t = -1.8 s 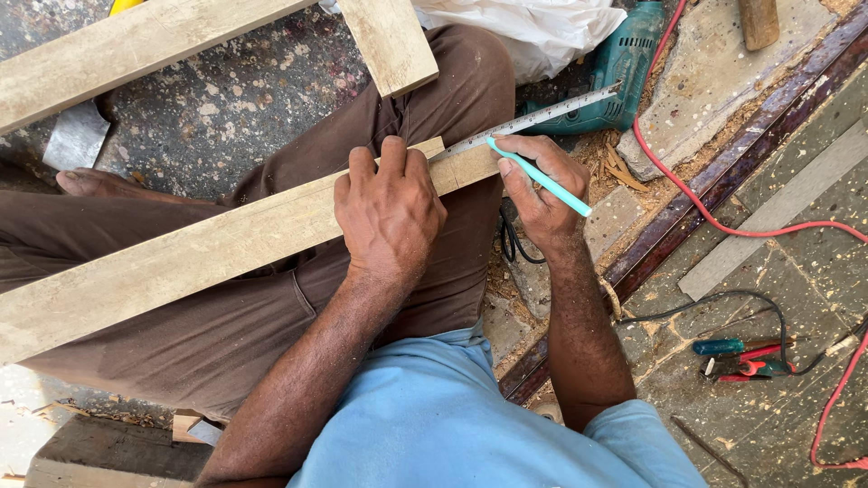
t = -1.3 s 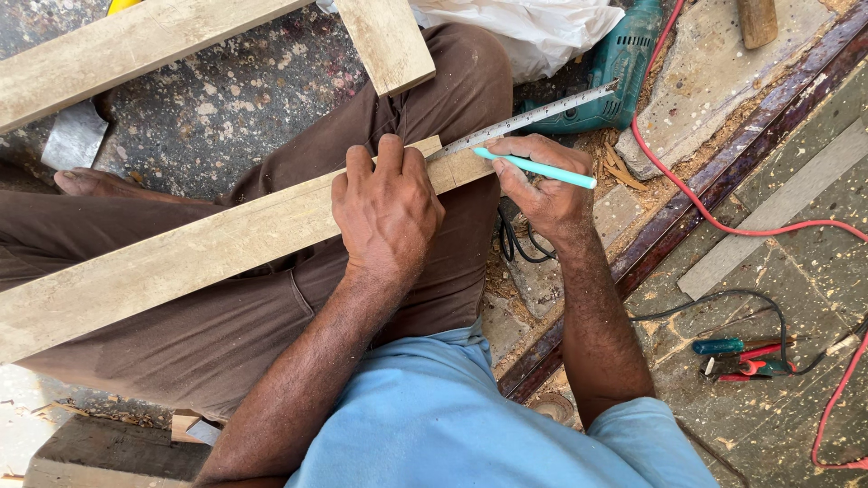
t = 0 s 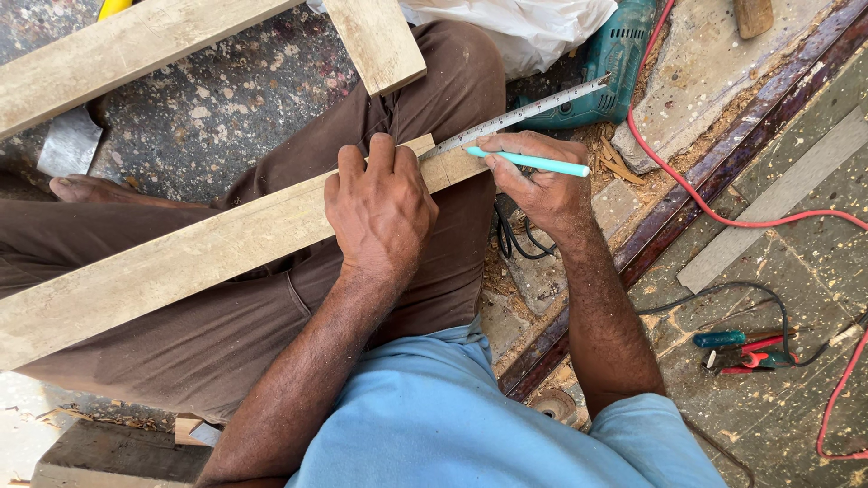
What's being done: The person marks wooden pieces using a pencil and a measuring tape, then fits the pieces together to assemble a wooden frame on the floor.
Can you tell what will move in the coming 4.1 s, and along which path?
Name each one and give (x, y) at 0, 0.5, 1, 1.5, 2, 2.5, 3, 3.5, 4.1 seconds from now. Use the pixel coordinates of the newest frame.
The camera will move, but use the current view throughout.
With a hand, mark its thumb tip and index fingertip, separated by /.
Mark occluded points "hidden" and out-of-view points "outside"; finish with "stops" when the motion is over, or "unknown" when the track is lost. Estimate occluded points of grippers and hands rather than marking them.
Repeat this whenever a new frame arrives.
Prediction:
turquoise pencil: (528, 160) (528, 159) (527, 154) (529, 158) (541, 171) (526, 179) (523, 178) (524, 179) (589, 169)
blue measuring tape: (445, 146) (447, 147) (425, 148) (398, 183) (397, 183) (434, 155) (443, 149) stops
left hand: (403, 175)/(399, 181) (403, 175)/(400, 179) (407, 160)/(399, 160) (407, 162)/(400, 158) (408, 162)/(401, 161) (420, 160)/(411, 160) stops
right hand: (492, 158)/(486, 141) (493, 158)/(488, 142) (494, 153)/(489, 138) (494, 154)/(490, 139) (514, 154)/(506, 138) (493, 167)/(510, 147) (493, 168)/(507, 149) (493, 167)/(507, 148) (564, 152)/(559, 135)

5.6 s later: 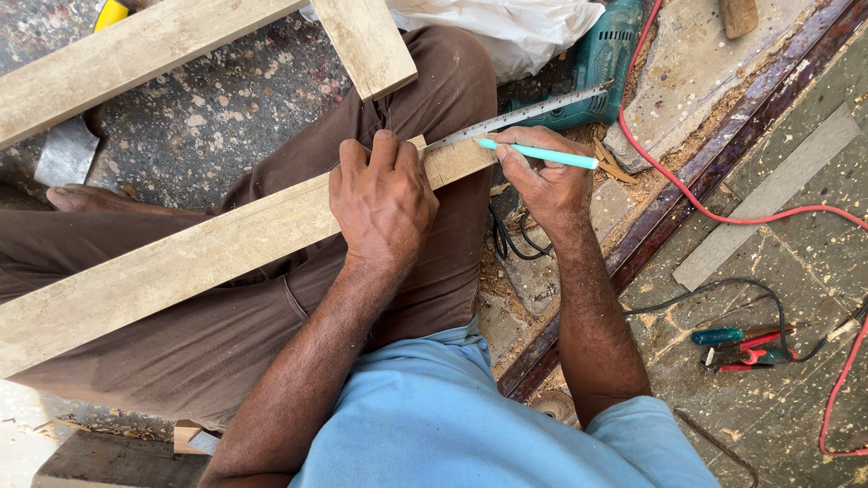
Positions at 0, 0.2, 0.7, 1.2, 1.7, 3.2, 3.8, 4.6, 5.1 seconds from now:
long wooden plank with notched ends: (228, 245) (228, 245) (221, 248) (221, 247) (221, 250) (244, 279) stops
turquoise pencil: (537, 153) (537, 153) (544, 151) (541, 148) (545, 146) (551, 201) (544, 197) (544, 191) (572, 187)
blue measuring tape: (437, 145) (435, 146) (390, 179) (388, 178) (387, 181) (419, 285) stops
left hand: (410, 163)/(404, 164) (413, 156)/(405, 160) (410, 148)/(399, 151) (408, 147)/(397, 150) (410, 150)/(397, 152) (404, 228)/(378, 204) stops
right hand: (501, 146)/(499, 134) (504, 146)/(501, 135) (508, 142)/(502, 130) (506, 143)/(499, 132) (511, 137)/(505, 125) (514, 195)/(510, 178) (509, 193)/(507, 177) (512, 192)/(506, 175) (533, 181)/(527, 171)

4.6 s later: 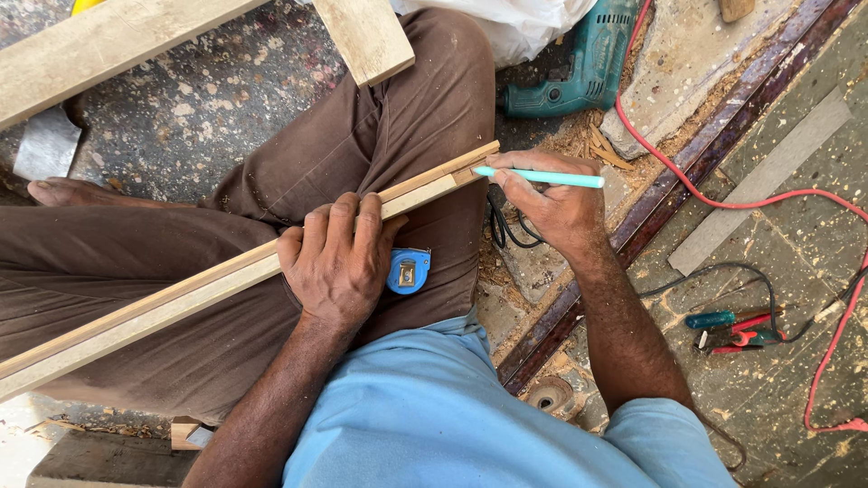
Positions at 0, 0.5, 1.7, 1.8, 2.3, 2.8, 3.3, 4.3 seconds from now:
long wooden plank with notched ends: (231, 278) (230, 280) (231, 276) (230, 275) (200, 282) (65, 369) (60, 377) (285, 212)
turquoise pencil: (538, 176) (566, 171) (557, 167) (564, 167) (537, 200) (389, 204) (386, 225) (618, 29)
left hand: (396, 218)/(369, 195) (395, 218)/(370, 195) (394, 218)/(369, 194) (395, 217)/(370, 193) (395, 217)/(360, 185) (298, 231)/(258, 196) outside (274, 231)/(280, 202)
right hand: (505, 177)/(498, 160) (526, 166)/(519, 155) (522, 165)/(514, 156) (526, 166)/(518, 158) (507, 175)/(498, 160) (368, 200)/(346, 173) (359, 240)/(344, 198) (564, 49)/outside

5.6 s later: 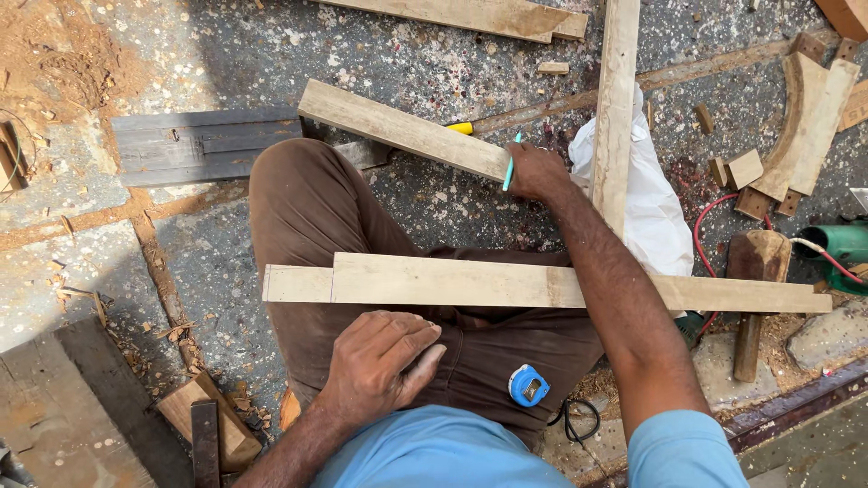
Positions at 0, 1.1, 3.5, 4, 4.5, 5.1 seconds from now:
turquoise pencil: (511, 163) (427, 147) (506, 243) (504, 244) stops
shorter wooden plank: (441, 144) (285, 216) hidden hidden (404, 167) (404, 165)
left hand: (439, 349)/(434, 332) (313, 341)/(223, 297) unknown
right hand: (503, 189)/(512, 147) (400, 175)/(390, 132) (471, 244)/(468, 237) (468, 245)/(465, 237) stops

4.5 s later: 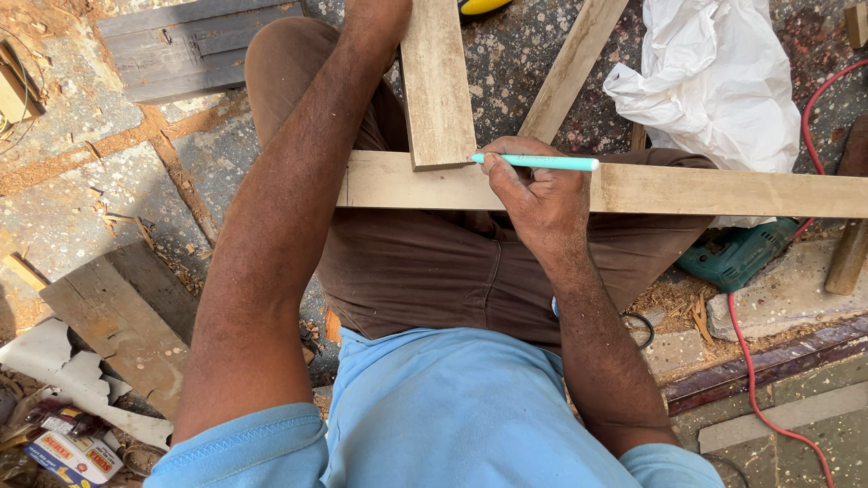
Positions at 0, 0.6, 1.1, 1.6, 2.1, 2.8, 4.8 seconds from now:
long wooden plank with notched ends: (617, 188) (617, 188) (610, 189) (606, 196) (603, 194) (603, 195) (583, 201)
turquoise pencil: (534, 161) (532, 162) (515, 180) (513, 190) (512, 186) (510, 185) (399, 194)
shorter wooden plank: (435, 61) (436, 57) (428, 32) (352, 33) (349, 38) (362, 40) hidden
right hand: (490, 161)/(487, 149) (490, 160)/(486, 150) (496, 161)/(491, 142) (495, 170)/(493, 151) (495, 167)/(493, 148) (494, 166)/(492, 147) (373, 186)/(369, 170)

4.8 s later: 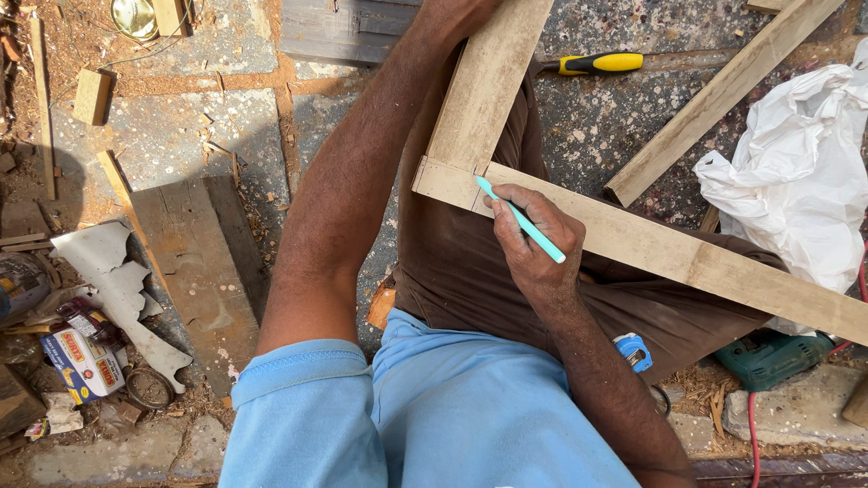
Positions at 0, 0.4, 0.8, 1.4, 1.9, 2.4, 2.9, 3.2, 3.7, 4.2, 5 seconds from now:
turquoise pencil: (521, 220) (519, 219) (518, 215) (574, 297) (644, 386) (637, 388) (631, 324) (590, 287) (820, 291) (594, 238) (593, 228)
blue measuring tape: (631, 354) (631, 354) (631, 354) (631, 354) (629, 382) (623, 381) (599, 315) (517, 290) (362, 195) (445, 186) (449, 179)
shorter wooden plank: hidden (492, 59) (491, 57) (439, 38) (374, 48) (389, 57) (428, 79) stops
right hand: (498, 206)/(497, 190) (497, 205)/(495, 189) (500, 205)/(499, 190) (551, 279)/(553, 264) (613, 373)/(636, 356) (599, 380)/(636, 360) (573, 329)/(609, 291) (537, 294)/(548, 259) (755, 262)/(787, 259) (563, 229)/(573, 219) (562, 214)/(574, 208)

